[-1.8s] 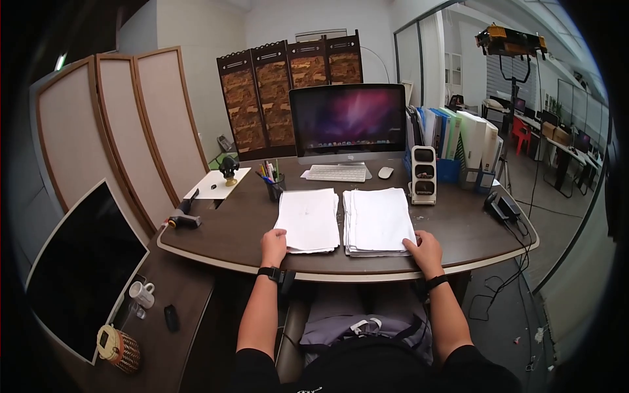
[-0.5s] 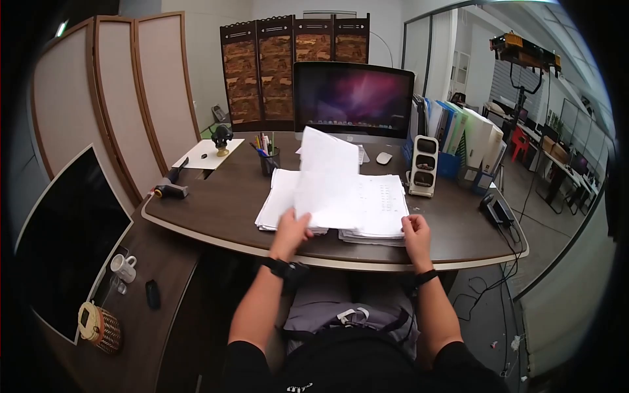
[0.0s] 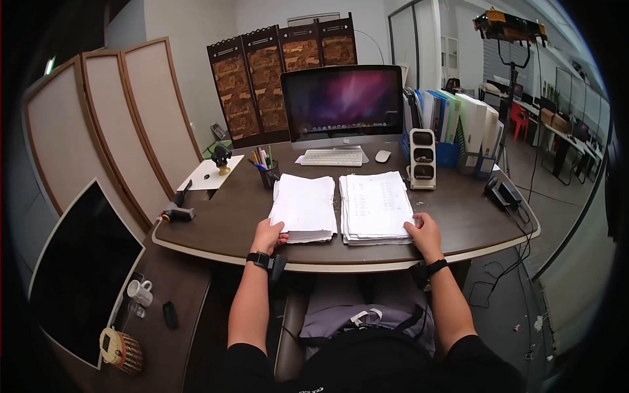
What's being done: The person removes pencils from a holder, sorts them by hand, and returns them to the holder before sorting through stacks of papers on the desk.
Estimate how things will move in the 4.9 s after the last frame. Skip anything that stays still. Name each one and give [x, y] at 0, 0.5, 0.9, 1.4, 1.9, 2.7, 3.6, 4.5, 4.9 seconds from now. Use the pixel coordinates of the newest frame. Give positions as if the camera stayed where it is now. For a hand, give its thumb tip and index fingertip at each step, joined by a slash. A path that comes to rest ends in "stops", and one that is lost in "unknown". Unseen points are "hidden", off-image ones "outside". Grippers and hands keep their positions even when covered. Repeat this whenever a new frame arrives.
white sheet with faint columns of writing: [377, 204] [377, 204] [381, 206] [385, 207] [326, 184] [312, 207] [312, 207] [312, 207] hidden
white sheet with ragged edge: hidden hidden hidden hidden [384, 206] [384, 206] [384, 205] [341, 195] [310, 205]
left hand: [283, 222]/[284, 222] [287, 225]/[271, 216] [361, 235]/[354, 248] [354, 233]/[349, 245] [285, 209]/[289, 216] [267, 223]/[264, 223] [357, 235]/[351, 246] [293, 218]/[294, 220] [275, 226]/[277, 229]

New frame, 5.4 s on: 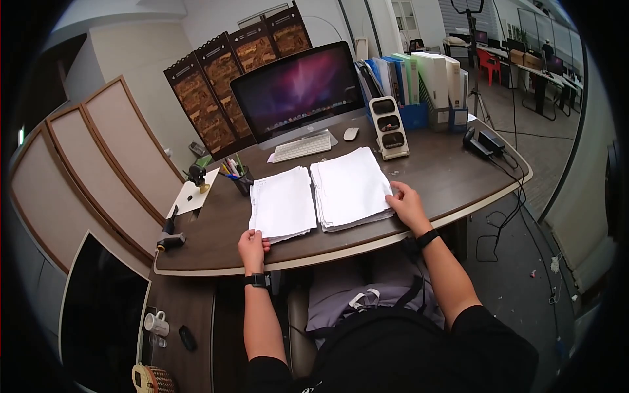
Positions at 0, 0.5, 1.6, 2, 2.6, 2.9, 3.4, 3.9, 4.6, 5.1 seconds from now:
blank white paper sheet: [352, 186] [351, 186] [352, 187] [352, 189] [279, 181] [281, 200] [276, 206] [276, 206] hidden hidden
white sheet with small central mark: hidden hidden hidden hidden [351, 184] [351, 184] [357, 184] [330, 184] [279, 202] [276, 205]
left hand: [258, 229]/[259, 230] [252, 228]/[253, 230] [332, 223]/[333, 224] [333, 221]/[335, 217] [258, 223]/[257, 214] [258, 233]/[259, 224] [279, 231]/[279, 228] [311, 224]/[300, 211] [254, 230]/[251, 223] [263, 235]/[251, 229]
right hand: [387, 198]/[392, 185] [387, 198]/[390, 186] [387, 202]/[381, 198] [386, 207]/[379, 204] [384, 192]/[393, 186] [383, 199]/[392, 190] [393, 192]/[391, 184] [387, 196]/[385, 194] [382, 202]/[391, 191] [392, 200]/[386, 187]

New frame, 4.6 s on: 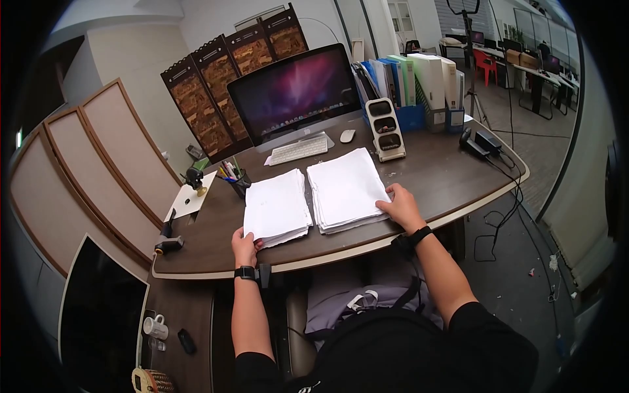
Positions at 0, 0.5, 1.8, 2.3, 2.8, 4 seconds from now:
blank white paper sheet: [348, 187] [349, 189] [326, 199] [271, 193] [277, 206] [273, 208]
white sheet with handwritten notes: hidden hidden [353, 183] [353, 183] [350, 179] [331, 191]
left hand: [251, 232]/[248, 226] [260, 238]/[249, 232] [296, 238]/[298, 230] [246, 232]/[246, 227] [251, 236]/[252, 232] [320, 235]/[330, 223]
right hand: [379, 203]/[388, 192] [389, 201]/[383, 188] [379, 200]/[389, 190] [386, 196]/[390, 191] [393, 188]/[394, 187] [386, 200]/[384, 193]

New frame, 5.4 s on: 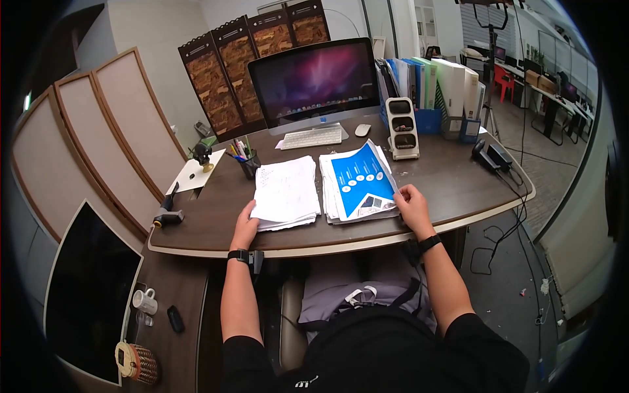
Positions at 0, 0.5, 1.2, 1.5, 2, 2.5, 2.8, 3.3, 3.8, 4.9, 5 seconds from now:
blue printed flyer: [363, 182] [365, 187] [364, 195] [328, 180] [286, 187] stops
white sheet with writing along margin: hidden hidden [367, 179] [367, 179] [367, 179] [359, 182] [360, 183] [360, 183] [357, 190] [286, 189] [286, 190]
left hand: [253, 220]/[256, 203] [278, 222]/[269, 210] [333, 228]/[337, 222] [294, 218]/[293, 212] [261, 215]/[260, 214] [256, 221]/[252, 210] [271, 223]/[264, 212] [338, 228]/[335, 209] [321, 234]/[325, 223] [256, 221]/[262, 211] [256, 222]/[262, 212]

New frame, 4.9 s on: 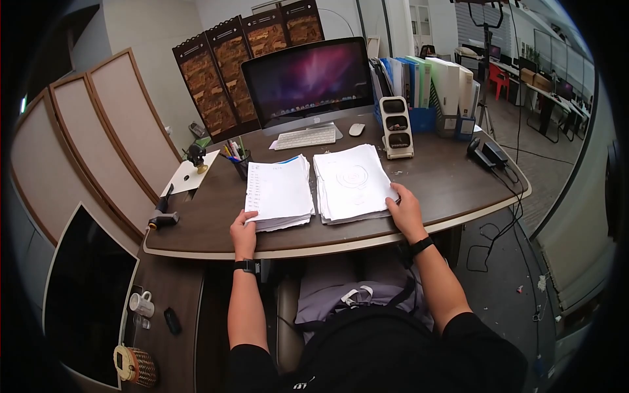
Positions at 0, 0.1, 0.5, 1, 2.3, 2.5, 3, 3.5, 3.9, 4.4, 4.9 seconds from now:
white sheet with circle drawing: [354, 181] [354, 181] [354, 181] [355, 179] [274, 182] [279, 193] [278, 194] [278, 194] [278, 194] hidden hidden
printed sheet with black stripe and photos: hidden hidden hidden hidden [355, 181] [355, 181] [359, 179] [356, 178] [355, 196] [276, 176] [279, 191]
left hand: [251, 222]/[256, 212] [251, 223]/[256, 213] [238, 226]/[236, 212] [329, 227]/[319, 204] [251, 217]/[253, 215] [251, 224]/[257, 217] [237, 220]/[237, 209] [319, 231]/[310, 209] [328, 233]/[334, 224] [251, 217]/[253, 212] [244, 223]/[249, 211]
right hand: [388, 198]/[393, 184] [390, 198]/[394, 185] [395, 196]/[392, 187] [397, 197]/[394, 194] [387, 202]/[389, 192] [389, 200]/[389, 191] [394, 199]/[389, 187] [394, 196]/[391, 194] [400, 190]/[392, 193] [386, 195]/[394, 189] [382, 201]/[392, 192]

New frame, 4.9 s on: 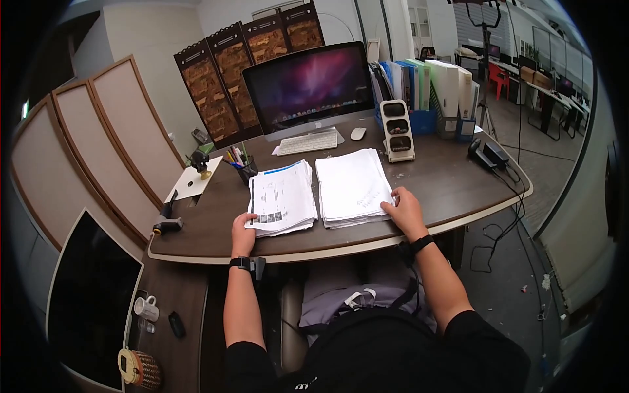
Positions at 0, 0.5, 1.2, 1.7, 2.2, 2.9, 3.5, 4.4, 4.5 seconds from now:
white sheet with blue corner writing: [353, 184] [357, 187] [356, 188] [352, 189] [352, 190] [350, 191] [308, 170] [283, 193] [283, 193]
left hand: [247, 228]/[253, 216] [239, 223]/[236, 218] [332, 229]/[330, 216] [329, 229]/[329, 218] [327, 230]/[328, 218] [328, 234]/[328, 222] [288, 218]/[287, 213] [257, 221]/[258, 218] [255, 226]/[259, 218]
right hand: [383, 204]/[394, 195] [398, 196]/[396, 190] [393, 204]/[388, 201] [386, 210]/[383, 211] [389, 209]/[383, 206] [380, 215]/[378, 211] [382, 204]/[392, 191] stops

